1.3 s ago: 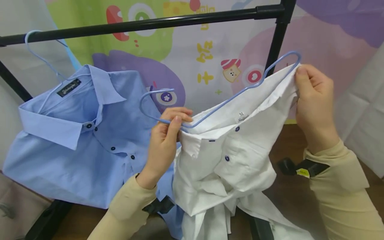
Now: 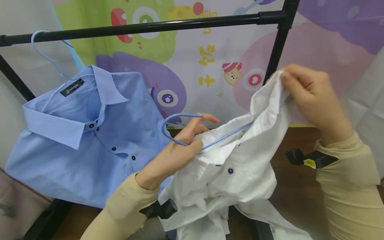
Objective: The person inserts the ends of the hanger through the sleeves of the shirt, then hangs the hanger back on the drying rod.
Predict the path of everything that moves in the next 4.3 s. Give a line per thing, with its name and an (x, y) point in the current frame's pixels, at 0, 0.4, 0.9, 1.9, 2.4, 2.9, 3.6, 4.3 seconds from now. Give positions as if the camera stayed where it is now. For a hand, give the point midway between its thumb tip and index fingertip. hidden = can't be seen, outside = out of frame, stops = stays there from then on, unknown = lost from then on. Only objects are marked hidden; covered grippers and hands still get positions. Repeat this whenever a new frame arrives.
white button-up shirt: (228, 172) (220, 182) (226, 172) (229, 165) (231, 168) (224, 158) (234, 129) (238, 130)
blue wire hanger: (201, 148) (197, 142) (210, 112) (228, 93) (245, 99) (239, 84) (275, 18) (291, 24)
left hand: (206, 129) (199, 128) (194, 137) (175, 130) (182, 131) (159, 118) (147, 96) (157, 130)

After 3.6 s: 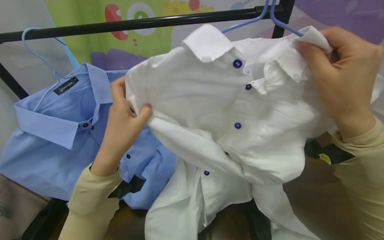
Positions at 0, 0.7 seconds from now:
blue wire hanger: (271, 11) (289, 17)
left hand: (142, 93) (153, 129)
right hand: (295, 48) (308, 54)

